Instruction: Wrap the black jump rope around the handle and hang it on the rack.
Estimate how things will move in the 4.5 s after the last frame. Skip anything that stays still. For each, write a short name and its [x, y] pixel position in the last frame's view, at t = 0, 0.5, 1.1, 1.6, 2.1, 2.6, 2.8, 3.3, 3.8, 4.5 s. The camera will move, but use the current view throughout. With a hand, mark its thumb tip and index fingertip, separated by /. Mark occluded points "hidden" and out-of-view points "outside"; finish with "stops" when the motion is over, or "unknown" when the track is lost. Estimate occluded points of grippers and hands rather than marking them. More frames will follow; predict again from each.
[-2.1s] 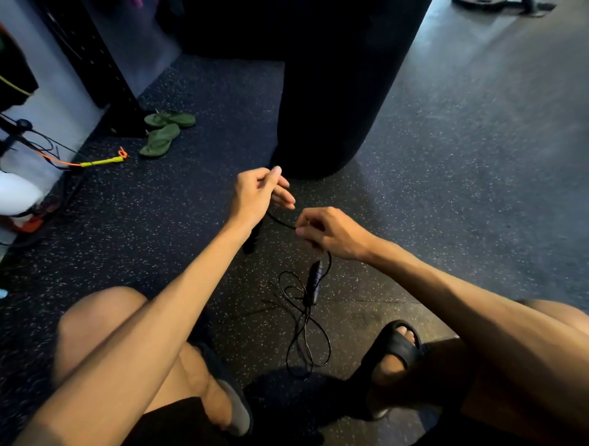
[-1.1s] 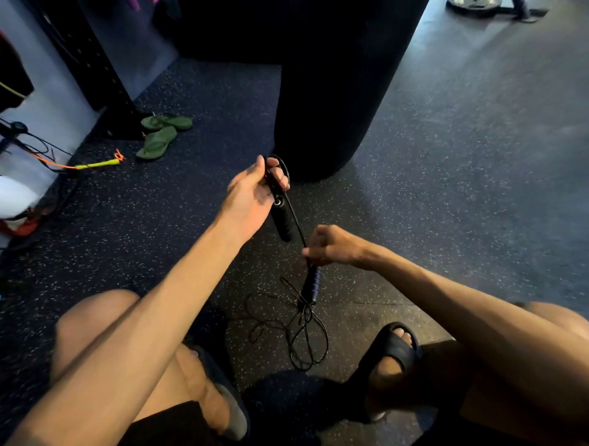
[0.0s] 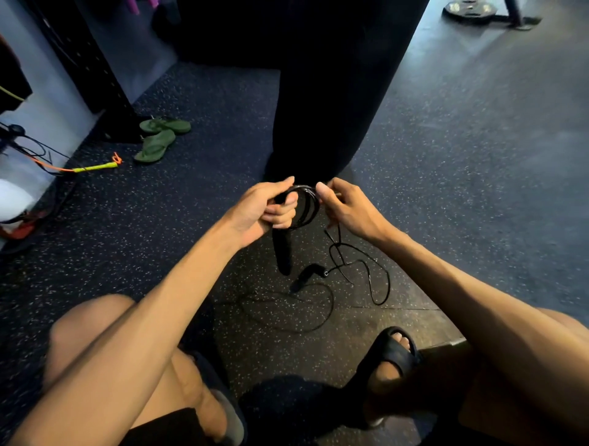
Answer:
black jump rope: [296, 223] [277, 204] [286, 227] [299, 229] [275, 197] [281, 216] [290, 228] [289, 203] [267, 195] [295, 233]
left hand: [295, 180]/[289, 202] [264, 165]/[274, 168] [301, 197]/[295, 216] [301, 183]/[293, 207] [258, 159]/[274, 163] [288, 185]/[291, 202] [303, 196]/[300, 223] [276, 159]/[276, 181] [260, 156]/[275, 169] [308, 199]/[299, 219]
right hand: [314, 186]/[324, 203] [307, 240]/[315, 240] [304, 203]/[310, 213] [325, 179]/[329, 194] [311, 249]/[318, 250] [306, 213]/[308, 223] [311, 198]/[318, 206] [321, 198]/[327, 225] [310, 229]/[317, 234] [313, 181]/[325, 194]

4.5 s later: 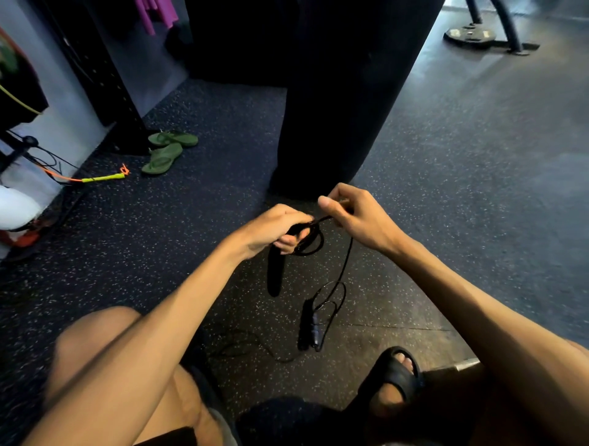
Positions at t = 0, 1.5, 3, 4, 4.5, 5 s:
black jump rope: [299, 250] [309, 242] [306, 232] [294, 241] [308, 237] [293, 207]
left hand: [313, 217]/[303, 237] [310, 200]/[308, 224] [299, 185]/[300, 210] [303, 215]/[302, 238] [308, 194]/[300, 218] [283, 179]/[297, 182]
right hand: [318, 199]/[329, 212] [340, 195]/[345, 203] [325, 207]/[337, 219] [318, 220]/[318, 229] [326, 205]/[338, 224] [315, 263]/[323, 262]

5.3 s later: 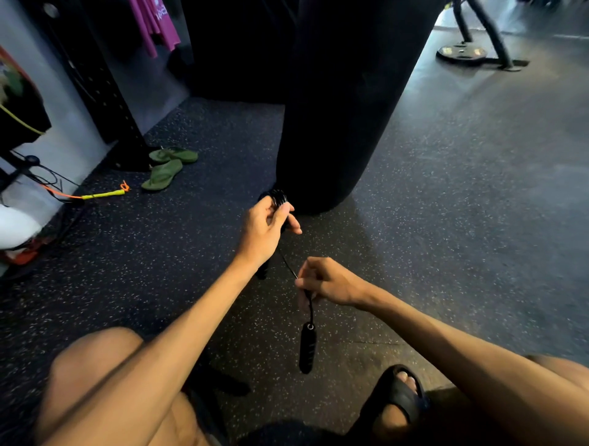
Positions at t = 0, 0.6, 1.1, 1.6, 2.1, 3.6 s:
black jump rope: [279, 225] [299, 269] [289, 254] [207, 279] [24, 331] outside
left hand: [286, 207]/[289, 214] [310, 234]/[299, 258] [287, 210]/[281, 233] [176, 239]/[174, 260] outside outside
right hand: [298, 278]/[302, 279] [316, 228]/[319, 235] [316, 226]/[299, 240] [211, 252]/[203, 261] [27, 294]/[19, 310] outside

